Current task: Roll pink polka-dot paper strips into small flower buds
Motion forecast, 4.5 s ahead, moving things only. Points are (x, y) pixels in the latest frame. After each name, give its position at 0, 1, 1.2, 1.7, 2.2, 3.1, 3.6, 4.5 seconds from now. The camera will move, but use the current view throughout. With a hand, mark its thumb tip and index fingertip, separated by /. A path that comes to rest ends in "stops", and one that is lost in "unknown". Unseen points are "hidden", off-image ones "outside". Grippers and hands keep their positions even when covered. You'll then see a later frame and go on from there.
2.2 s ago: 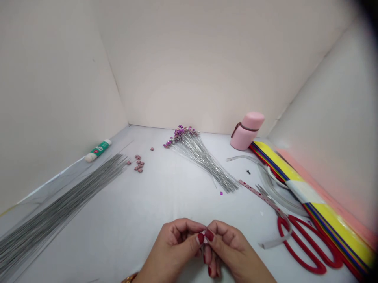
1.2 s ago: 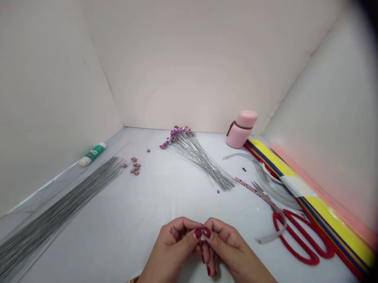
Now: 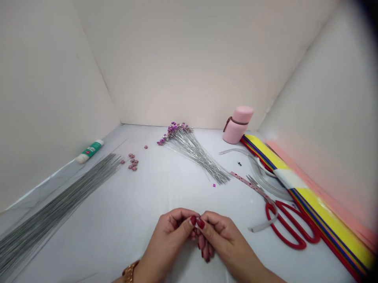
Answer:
left hand: (197, 217)/(201, 223) (196, 218)/(200, 221) (199, 221)/(203, 217) (199, 222)/(198, 228) (200, 223)/(200, 232) (198, 220)/(203, 216) (198, 225)/(202, 223) (199, 223)/(202, 222)
right hand: (198, 218)/(198, 237) (199, 217)/(199, 234) (200, 216)/(200, 233) (198, 219)/(200, 236) (200, 217)/(200, 233) (199, 222)/(201, 228) (202, 217)/(202, 232) (202, 223)/(197, 224)

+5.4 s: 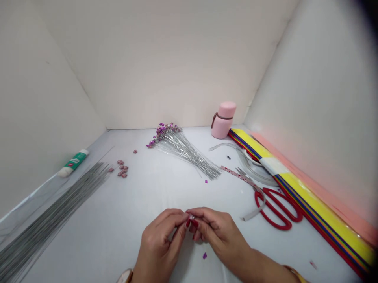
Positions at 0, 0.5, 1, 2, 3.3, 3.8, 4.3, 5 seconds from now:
left hand: (183, 224)/(192, 220) (184, 227)/(192, 221) (186, 224)/(193, 225) (187, 217)/(193, 217) (187, 216)/(195, 213) (188, 218)/(193, 219) (189, 217)/(194, 218) (190, 217)/(196, 214)
right hand: (195, 220)/(185, 217) (196, 220)/(185, 215) (195, 220)/(184, 217) (192, 214)/(186, 216) (194, 212)/(188, 211) (195, 214)/(187, 214) (198, 214)/(188, 209) (196, 214)/(187, 212)

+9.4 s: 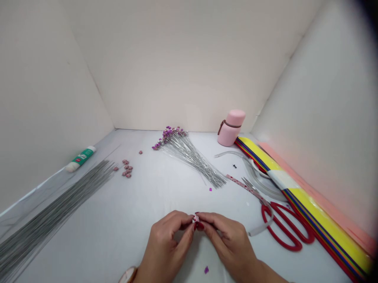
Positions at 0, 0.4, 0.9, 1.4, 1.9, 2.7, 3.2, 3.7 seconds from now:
left hand: (191, 227)/(199, 225) (191, 227)/(198, 233) (191, 225)/(198, 220) (190, 228)/(194, 234) (191, 227)/(198, 228) (193, 225)/(198, 228) (192, 226)/(199, 228) (190, 227)/(193, 237)

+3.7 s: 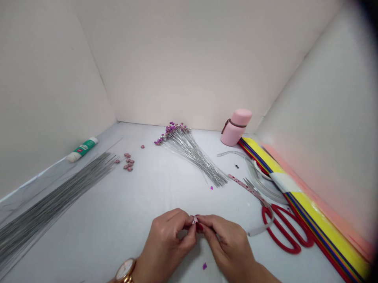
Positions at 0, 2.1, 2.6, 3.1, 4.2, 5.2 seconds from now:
single thin silver wire: hidden (64, 277) (37, 233) (48, 237) hidden hidden
right hand: (206, 226)/(194, 221) (92, 241)/(93, 251) (99, 166)/(90, 168) (147, 182)/(142, 175) (181, 199)/(176, 194) (181, 197)/(176, 193)

